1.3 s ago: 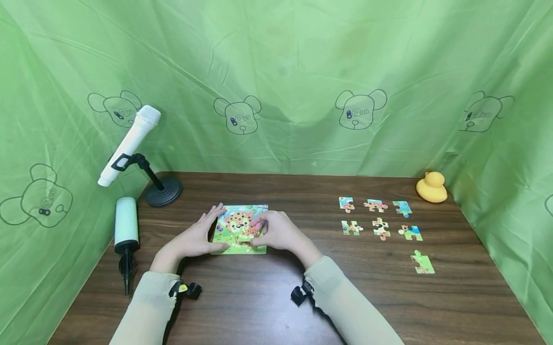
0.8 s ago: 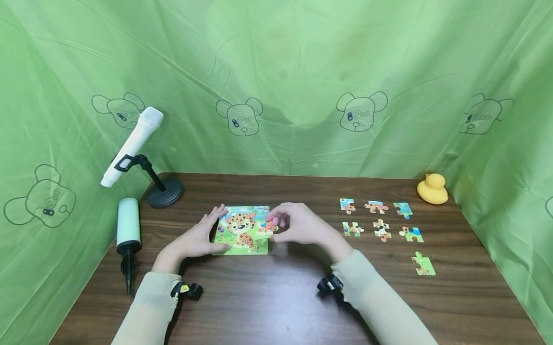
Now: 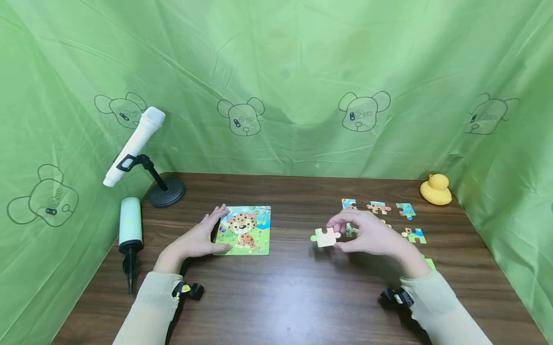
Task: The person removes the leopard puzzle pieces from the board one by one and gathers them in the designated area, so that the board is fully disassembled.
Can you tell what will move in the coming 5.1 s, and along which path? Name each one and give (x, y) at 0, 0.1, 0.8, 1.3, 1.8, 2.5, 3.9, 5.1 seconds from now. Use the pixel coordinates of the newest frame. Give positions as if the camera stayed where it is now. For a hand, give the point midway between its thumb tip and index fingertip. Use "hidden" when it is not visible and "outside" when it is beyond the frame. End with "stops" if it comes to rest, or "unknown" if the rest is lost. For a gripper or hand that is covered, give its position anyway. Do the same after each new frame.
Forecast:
orange and green leopard puzzle piece: (326, 237) (337, 237) (393, 242) (387, 257) (393, 260) stops
right hand: (332, 239) (343, 239) (403, 247) (394, 260) (400, 265) (401, 262) (263, 238) (230, 246)

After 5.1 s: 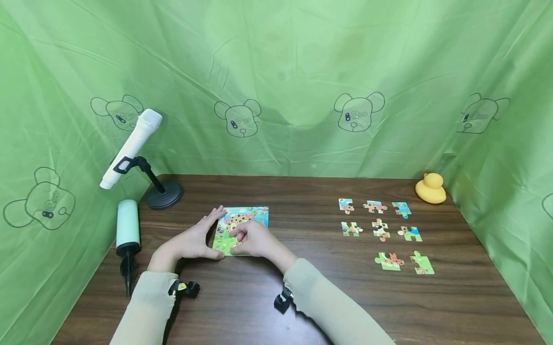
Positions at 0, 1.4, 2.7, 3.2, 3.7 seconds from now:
green corner puzzle piece: (223, 245) (224, 243) (322, 237) (356, 254) (357, 255)
right hand: (228, 247) (231, 245) (327, 241) (362, 258) (364, 261)

